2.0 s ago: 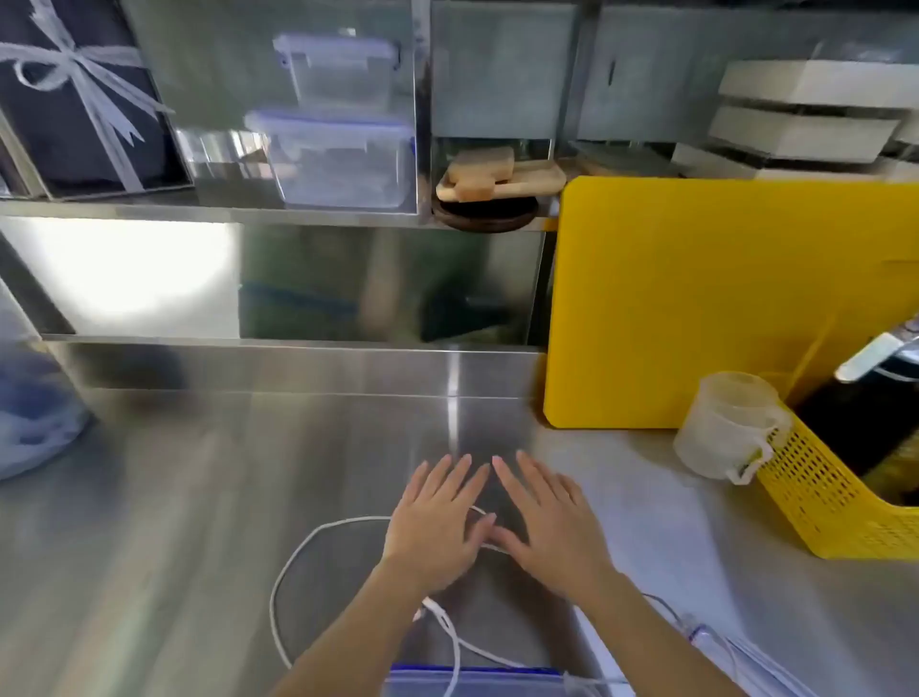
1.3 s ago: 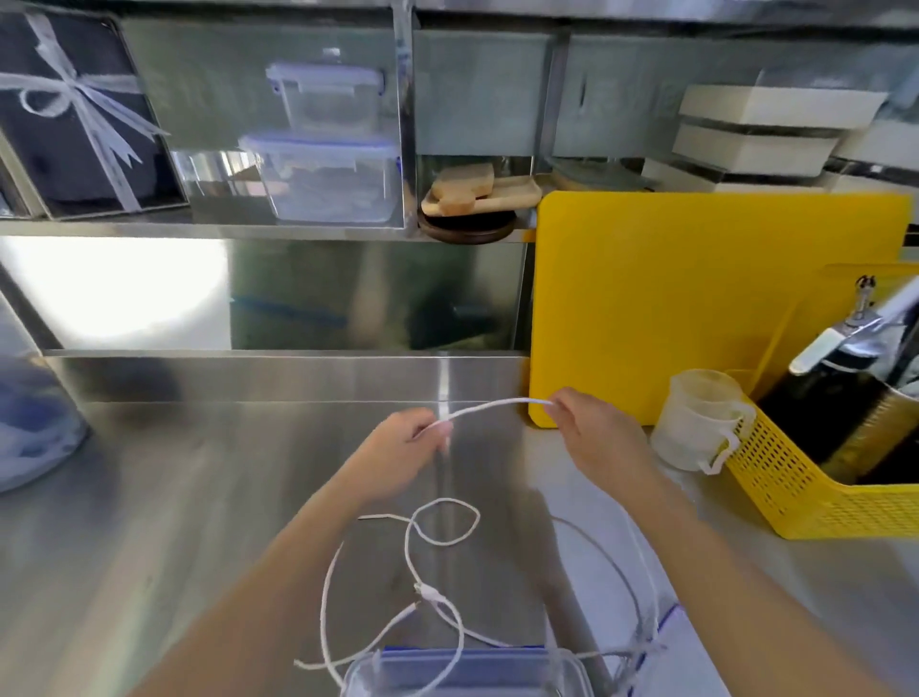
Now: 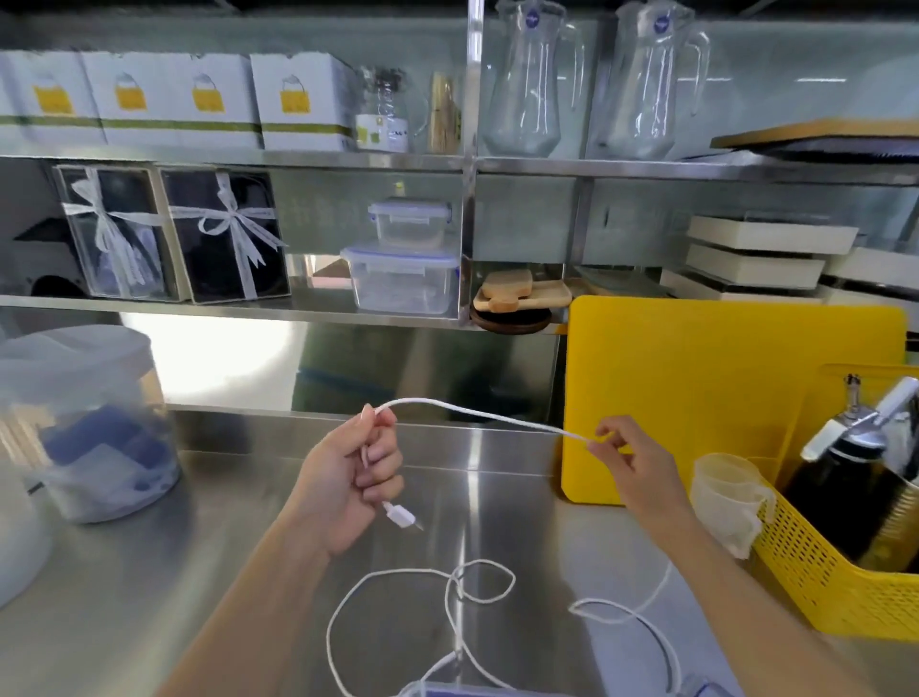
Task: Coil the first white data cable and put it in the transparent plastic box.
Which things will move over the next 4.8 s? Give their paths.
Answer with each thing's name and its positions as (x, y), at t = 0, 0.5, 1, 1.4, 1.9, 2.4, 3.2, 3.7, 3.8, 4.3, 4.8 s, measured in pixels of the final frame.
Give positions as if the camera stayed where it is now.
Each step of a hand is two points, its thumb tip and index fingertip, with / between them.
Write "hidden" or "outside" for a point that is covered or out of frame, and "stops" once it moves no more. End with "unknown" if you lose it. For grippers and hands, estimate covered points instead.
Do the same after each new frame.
white USB-A data cable: (495, 418) (436, 499) (469, 453) (431, 383) (436, 507) (538, 570) (446, 516) (499, 573) (477, 589) (520, 542) (522, 585)
left hand: (381, 407)/(399, 425) (431, 459)/(459, 493) (426, 425)/(456, 446) (350, 366)/(388, 370) (401, 394)/(432, 423) (501, 456)/(510, 511) (431, 406)/(455, 440) (519, 498)/(507, 571) (497, 495)/(467, 570) (490, 440)/(471, 499) (513, 472)/(514, 531)
right hand: (587, 439)/(587, 440) (444, 473)/(436, 484) (496, 437)/(505, 439) (545, 459)/(550, 463) (482, 515)/(477, 528) (497, 460)/(546, 454) (483, 616)/(468, 577) (514, 522)/(541, 507) (545, 496)/(546, 500) (521, 495)/(501, 494) (518, 504)/(528, 542)

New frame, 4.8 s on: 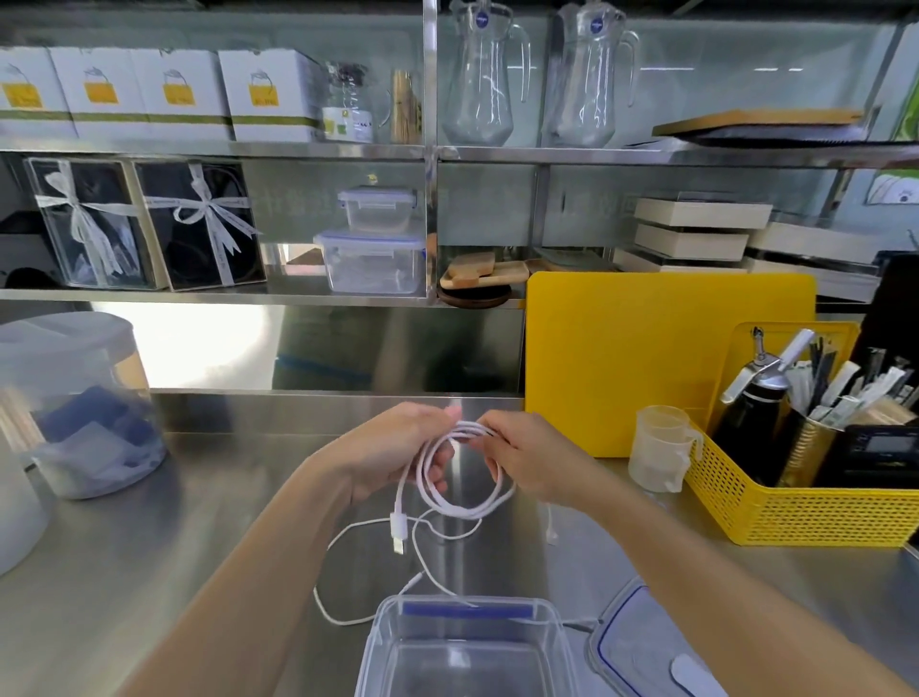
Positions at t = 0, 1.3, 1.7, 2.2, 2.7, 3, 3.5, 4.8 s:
white USB-A data cable: (462, 471) (465, 455) (474, 463) (474, 452) (481, 456) (499, 495) (496, 507) (480, 537)
left hand: (463, 404)/(464, 448) (445, 405)/(451, 440) (457, 412)/(463, 448) (454, 399)/(460, 432) (457, 401)/(469, 438) (445, 459)/(449, 482) (499, 487)/(492, 484) (462, 490)/(474, 503)
right hand: (469, 431)/(476, 459) (475, 447)/(476, 450) (483, 466)/(475, 442) (495, 443)/(496, 472) (496, 419)/(482, 443) (510, 444)/(514, 475) (497, 453)/(500, 473) (485, 514)/(489, 506)

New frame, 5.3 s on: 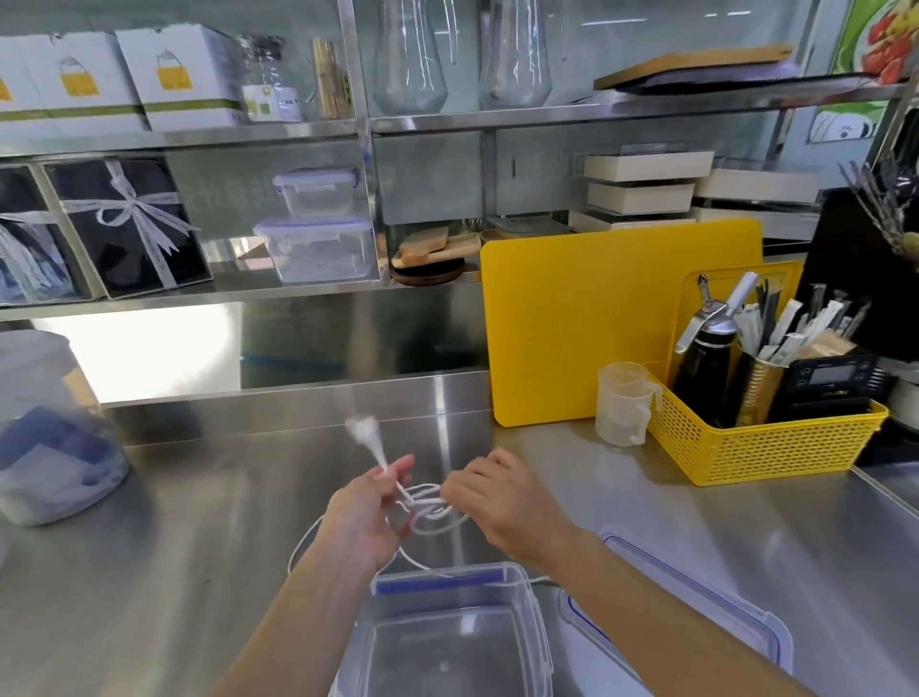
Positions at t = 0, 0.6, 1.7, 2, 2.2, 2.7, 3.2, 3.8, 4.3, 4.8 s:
white USB-A data cable: (428, 506) (439, 489) (457, 520) (463, 526) (459, 526) (460, 558) (477, 575) (490, 582) (481, 538) (474, 575)
left hand: (395, 478)/(413, 461) (418, 474)/(438, 471) (445, 470)/(473, 501) (452, 486)/(468, 502) (446, 478)/(426, 440) (433, 527)/(441, 531) (470, 536)/(471, 532) (477, 552)/(482, 541) (475, 512)/(480, 506) (454, 542)/(452, 566)
right hand: (457, 487)/(447, 494) (471, 500)/(462, 498) (460, 489)/(471, 494) (466, 478)/(476, 485) (459, 484)/(463, 467) (467, 517)/(459, 482) (480, 537)/(487, 544) (497, 566)/(485, 551) (479, 519)/(472, 493) (469, 544)/(456, 526)

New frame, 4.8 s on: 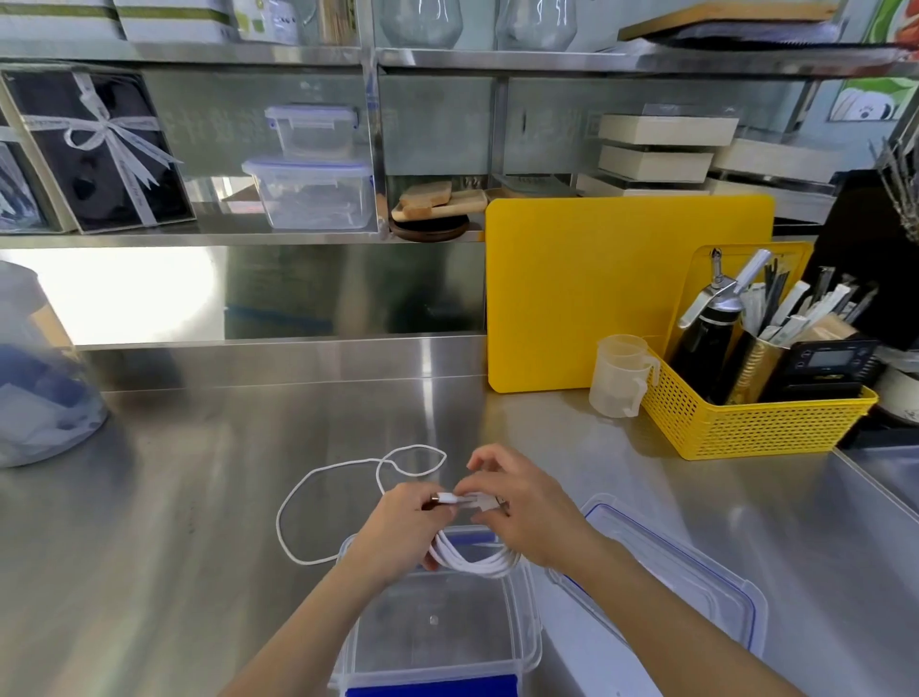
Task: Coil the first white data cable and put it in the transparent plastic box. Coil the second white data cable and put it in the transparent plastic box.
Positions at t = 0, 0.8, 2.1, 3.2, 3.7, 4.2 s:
white USB-A data cable: (472, 536) (477, 545) (449, 560) (399, 608) (402, 564) (402, 564)
left hand: (452, 504)/(449, 526) (467, 517)/(466, 508) (439, 541)/(453, 538) (402, 569)/(406, 562) (401, 507)/(410, 494) (390, 474)/(387, 481)
right hand: (467, 506)/(454, 488) (472, 471)/(484, 487) (463, 539)/(471, 528) (422, 582)/(427, 571) (393, 518)/(386, 509) (398, 495)/(407, 509)

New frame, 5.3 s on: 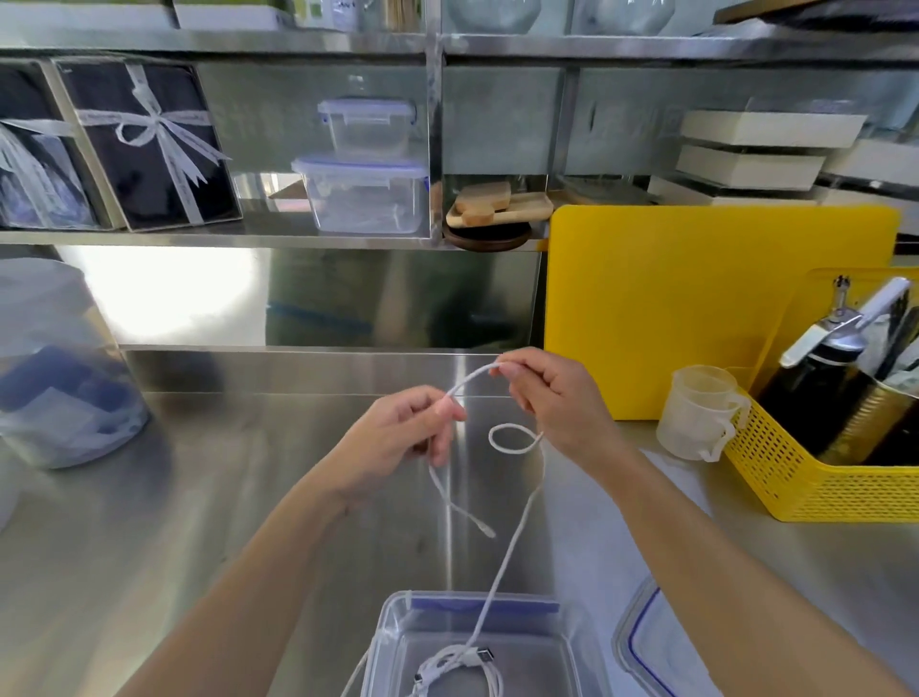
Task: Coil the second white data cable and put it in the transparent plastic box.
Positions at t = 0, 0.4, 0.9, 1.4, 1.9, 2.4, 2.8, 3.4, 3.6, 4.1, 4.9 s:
thin white USB-C data cable: (503, 431) (591, 349) (495, 352) (534, 364) (507, 447) (518, 315) (502, 340) (485, 428) (478, 413) (463, 369) (490, 332)
left hand: (459, 399)/(462, 424) (384, 358)/(383, 389) (171, 219)/(146, 213) (286, 261)/(276, 269) (506, 299)/(512, 321) (369, 276)/(414, 281) (386, 317)/(395, 327) (478, 394)/(491, 418) (478, 392)/(489, 418) (405, 330)/(416, 351) (441, 324)/(475, 356)
right hand: (504, 363)/(485, 373) (607, 289)/(614, 284) (562, 391)/(564, 394) (610, 394)/(625, 404) (491, 353)/(501, 307) (588, 372)/(602, 370) (596, 384)/(594, 388) (475, 388)/(489, 392) (492, 407)/(511, 397) (549, 398)/(565, 385) (632, 300)/(625, 322)

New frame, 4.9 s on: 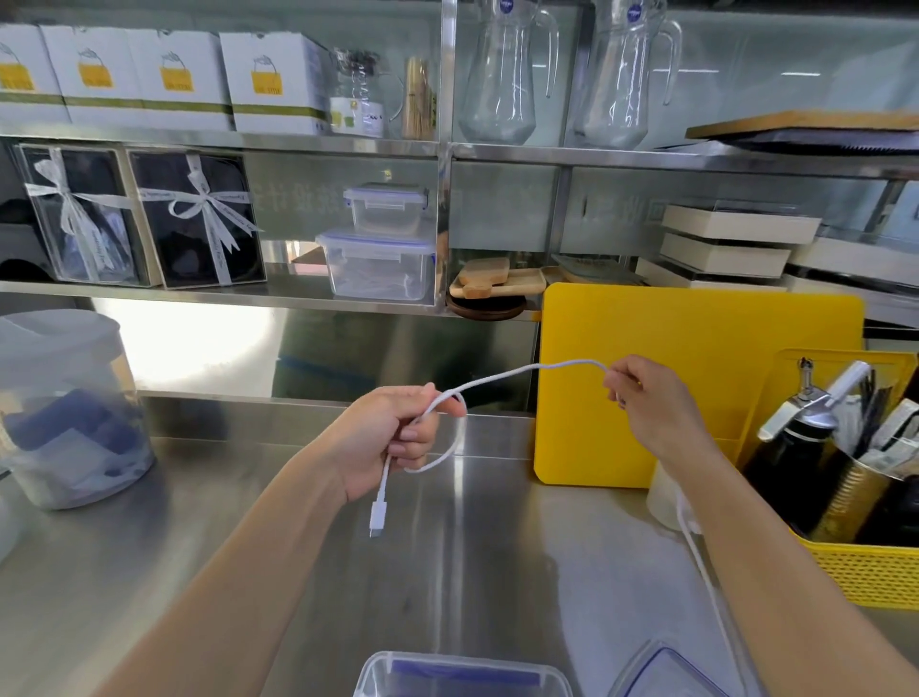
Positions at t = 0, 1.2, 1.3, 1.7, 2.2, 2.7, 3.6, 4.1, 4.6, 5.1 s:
thin white USB-C data cable: (481, 395) (504, 308) (496, 308) (475, 428) (483, 422) (509, 388) (516, 453) (508, 467) (507, 477) (539, 495)
left hand: (434, 387)/(463, 418) (447, 277)/(451, 278) (452, 271)/(460, 281) (478, 299)/(488, 315) (493, 357)/(500, 391) (491, 335)/(510, 350) (540, 407)/(536, 459) (520, 364)/(497, 428) (520, 408)/(546, 427) (538, 424)/(562, 453)
right hand: (607, 373)/(600, 392) (633, 383)/(622, 397) (624, 378)/(617, 401) (524, 454)/(539, 466) (536, 406)/(547, 409) (585, 353)/(583, 363) (535, 425)/(542, 429) (547, 435)/(524, 466) (565, 485)/(570, 500) (601, 399)/(600, 406)

